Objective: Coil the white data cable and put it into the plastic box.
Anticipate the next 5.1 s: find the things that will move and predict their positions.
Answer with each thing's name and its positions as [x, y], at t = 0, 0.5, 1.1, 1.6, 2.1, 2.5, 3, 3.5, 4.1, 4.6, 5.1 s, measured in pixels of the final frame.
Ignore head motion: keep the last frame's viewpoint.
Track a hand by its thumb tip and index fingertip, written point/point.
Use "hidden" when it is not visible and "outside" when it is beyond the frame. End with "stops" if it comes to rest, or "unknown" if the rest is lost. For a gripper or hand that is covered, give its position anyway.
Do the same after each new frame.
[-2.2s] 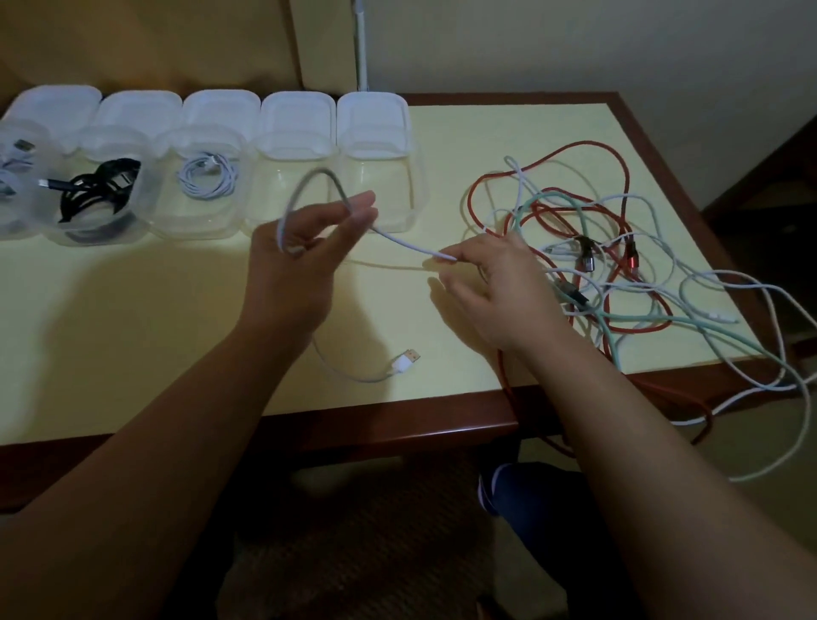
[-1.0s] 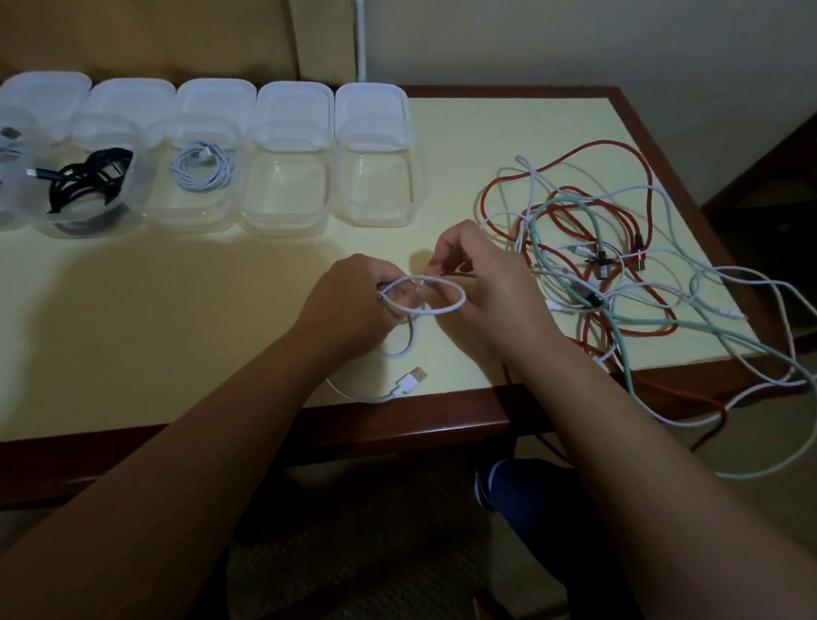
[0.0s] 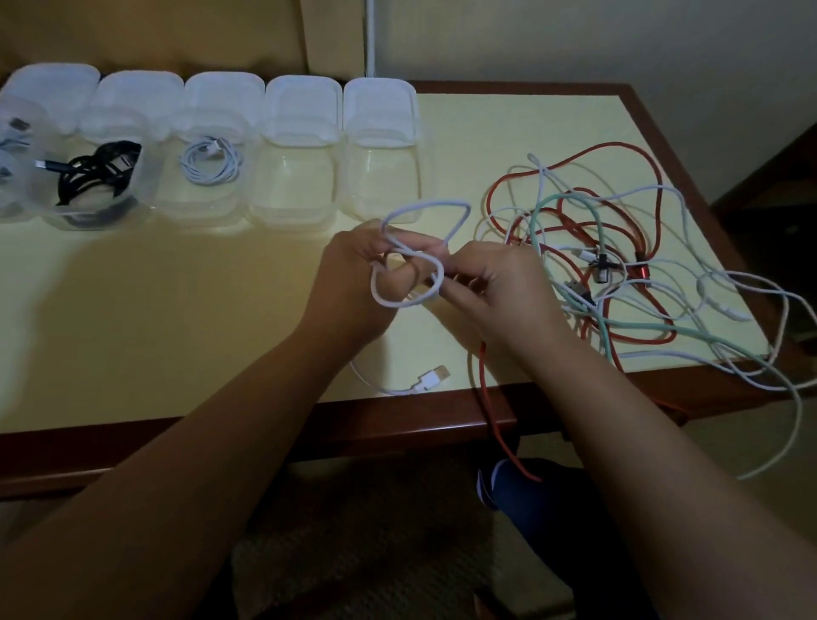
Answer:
white data cable: [415, 256] [227, 167] [416, 276] [251, 186] [417, 288] [320, 208] [389, 253] [417, 275] [312, 216] [328, 261] [369, 355]
left hand: [427, 264]/[432, 256] [246, 152]/[256, 159] unknown
right hand: [431, 275]/[430, 276] [451, 265]/[454, 283] [447, 269]/[449, 252] [446, 276]/[451, 280] [427, 283]/[418, 277] [453, 277]/[447, 285] [441, 265]/[436, 280] [421, 277]/[411, 266] [421, 297]/[408, 246] [397, 244]/[386, 252] [419, 214]/[420, 242]

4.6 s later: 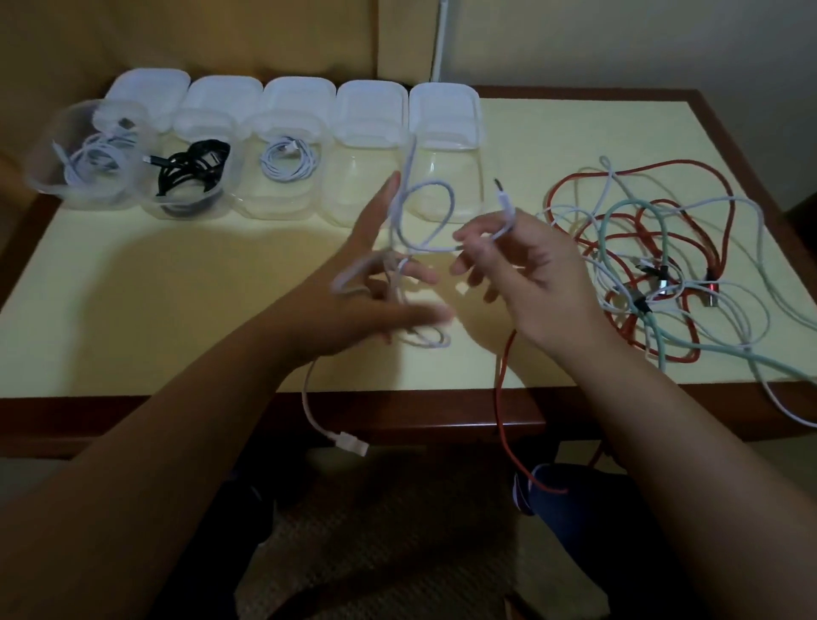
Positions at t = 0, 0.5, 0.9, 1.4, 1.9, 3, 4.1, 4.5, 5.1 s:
white data cable: [408, 256] [444, 346] [446, 349] [438, 352] [423, 420] [449, 324] [415, 278] [365, 289] [388, 284]
left hand: [444, 320]/[433, 217] [410, 324]/[403, 228] [409, 299]/[377, 190] [420, 254]/[438, 289] [398, 205]/[385, 226] [460, 250]/[459, 293] [425, 241]/[403, 302] [352, 207]/[340, 226] [397, 237]/[385, 324]
right hand: [475, 242]/[463, 250] [496, 214]/[500, 241] [467, 233]/[460, 257] [465, 257]/[455, 248] [393, 307]/[398, 333] [442, 249]/[443, 250] [424, 254]/[436, 259] [385, 307]/[377, 334] [411, 245]/[414, 273]

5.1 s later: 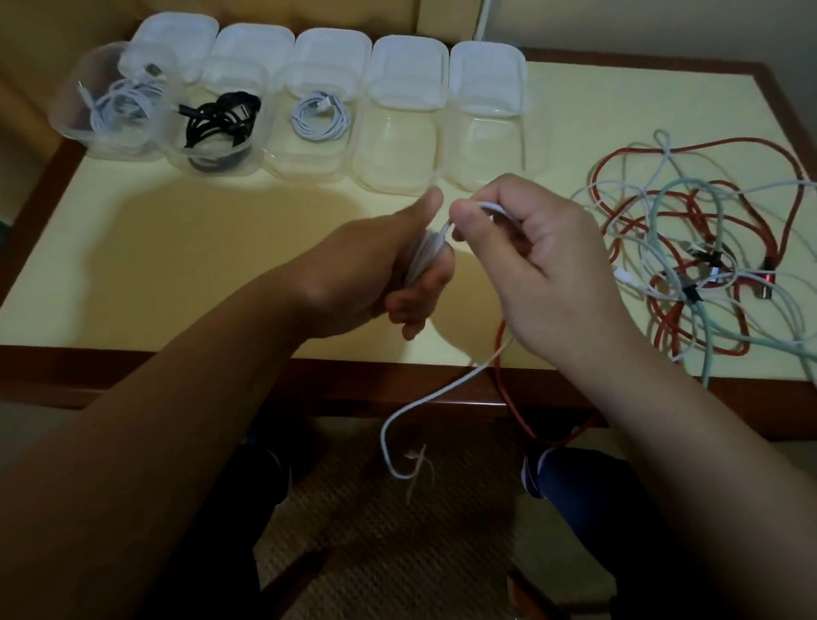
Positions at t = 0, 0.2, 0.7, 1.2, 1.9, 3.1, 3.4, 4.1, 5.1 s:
white data cable: [431, 249] [452, 236] [396, 227] [429, 245] [387, 230] [386, 229] [430, 244] [459, 242] [453, 263]
left hand: [443, 199]/[426, 291] [458, 207]/[418, 260] [385, 164]/[429, 213] [442, 195]/[431, 277] [367, 166]/[419, 194] [365, 170]/[404, 193] [436, 203]/[442, 271] [454, 191]/[422, 230] [479, 212]/[430, 281]
right hand: [461, 207]/[460, 238] [459, 204]/[457, 251] [425, 268]/[444, 310] [450, 210]/[470, 230] [419, 281]/[416, 323] [414, 283]/[414, 324] [450, 238]/[453, 289] [470, 220]/[482, 267] [470, 219]/[462, 253]

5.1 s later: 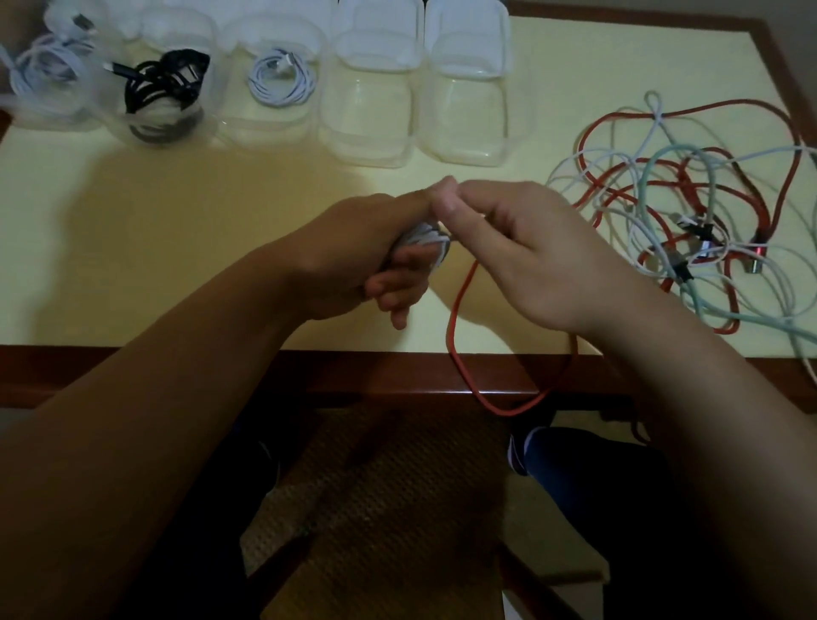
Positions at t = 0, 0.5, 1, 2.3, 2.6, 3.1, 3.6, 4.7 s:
white data cable: [425, 243] [436, 263] [447, 243] [385, 217] [404, 227] [373, 209] [353, 241] [399, 264]
left hand: [454, 184]/[400, 263] [465, 260]/[420, 286] [444, 167]/[441, 232] [371, 150]/[340, 205] [400, 147]/[400, 214] [351, 125]/[370, 194] [346, 159]/[344, 201] [429, 171]/[400, 218]
right hand: [442, 192]/[436, 231] [433, 247]/[461, 268] [450, 205]/[476, 252] [422, 221]/[413, 234] [429, 225]/[384, 248] [384, 279]/[384, 237] [398, 337]/[406, 325] [405, 217]/[389, 230]

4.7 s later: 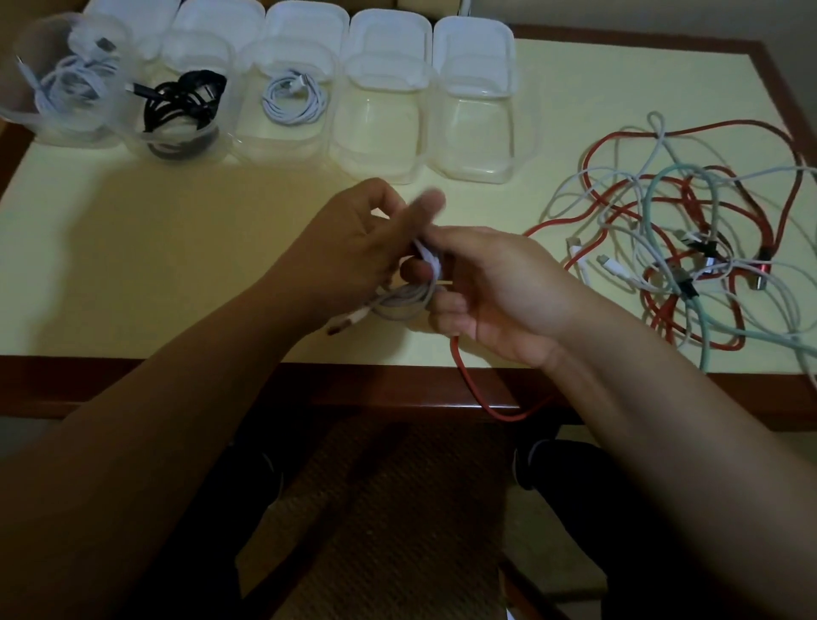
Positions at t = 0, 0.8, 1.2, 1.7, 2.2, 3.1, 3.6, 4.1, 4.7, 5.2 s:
white data cable: [408, 279] [414, 244] [422, 241] [452, 213] [459, 190] [423, 229] [417, 232] [395, 222] [390, 222] [418, 214]
left hand: [440, 191]/[410, 234] [402, 236]/[419, 231] [418, 225]/[400, 264] [439, 250]/[409, 293] [424, 222]/[421, 231] [416, 237]/[425, 236] [412, 245]/[406, 222] [398, 242]/[391, 200] [398, 232]/[372, 183] [391, 201]/[386, 200]
right hand: [415, 234]/[399, 246] [427, 201]/[446, 244] [437, 191]/[452, 236] [489, 163]/[491, 203] [496, 153]/[494, 190] [457, 189]/[454, 231] [415, 191]/[430, 237] [397, 182]/[395, 223] [396, 181]/[395, 215] [413, 181]/[420, 224]

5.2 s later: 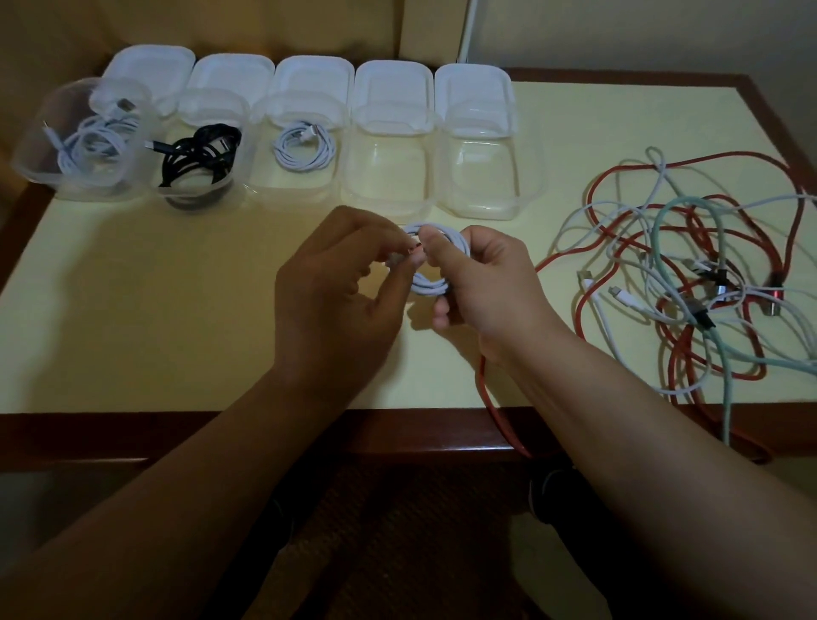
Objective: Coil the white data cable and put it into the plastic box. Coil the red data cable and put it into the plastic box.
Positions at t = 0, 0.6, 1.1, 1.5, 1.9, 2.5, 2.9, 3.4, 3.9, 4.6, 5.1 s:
white data cable: [434, 258] [407, 268] [388, 283] [357, 172] [292, 131] [296, 168] [298, 163] [301, 177] stops
second white data cable: [603, 322] [603, 322] [603, 322] hidden hidden hidden hidden hidden hidden [663, 299] [669, 306]
left hand: [408, 248]/[403, 248] [384, 241]/[373, 237] [380, 281]/[367, 245] [317, 232]/[296, 221] [329, 285]/[302, 244] [324, 284]/[300, 248] [326, 283]/[301, 249] [325, 282]/[303, 248] [334, 276]/[312, 242] [539, 301]/[527, 287] [594, 312]/[575, 290]
right hand: [426, 225]/[433, 265] [400, 241]/[401, 276] [368, 266]/[376, 274] [344, 158]/[354, 164] [290, 119]/[284, 106] [283, 173]/[269, 152] [268, 155]/[302, 123] [297, 176]/[301, 154] [288, 151]/[304, 121] [648, 251]/[643, 245] [637, 271]/[630, 264]

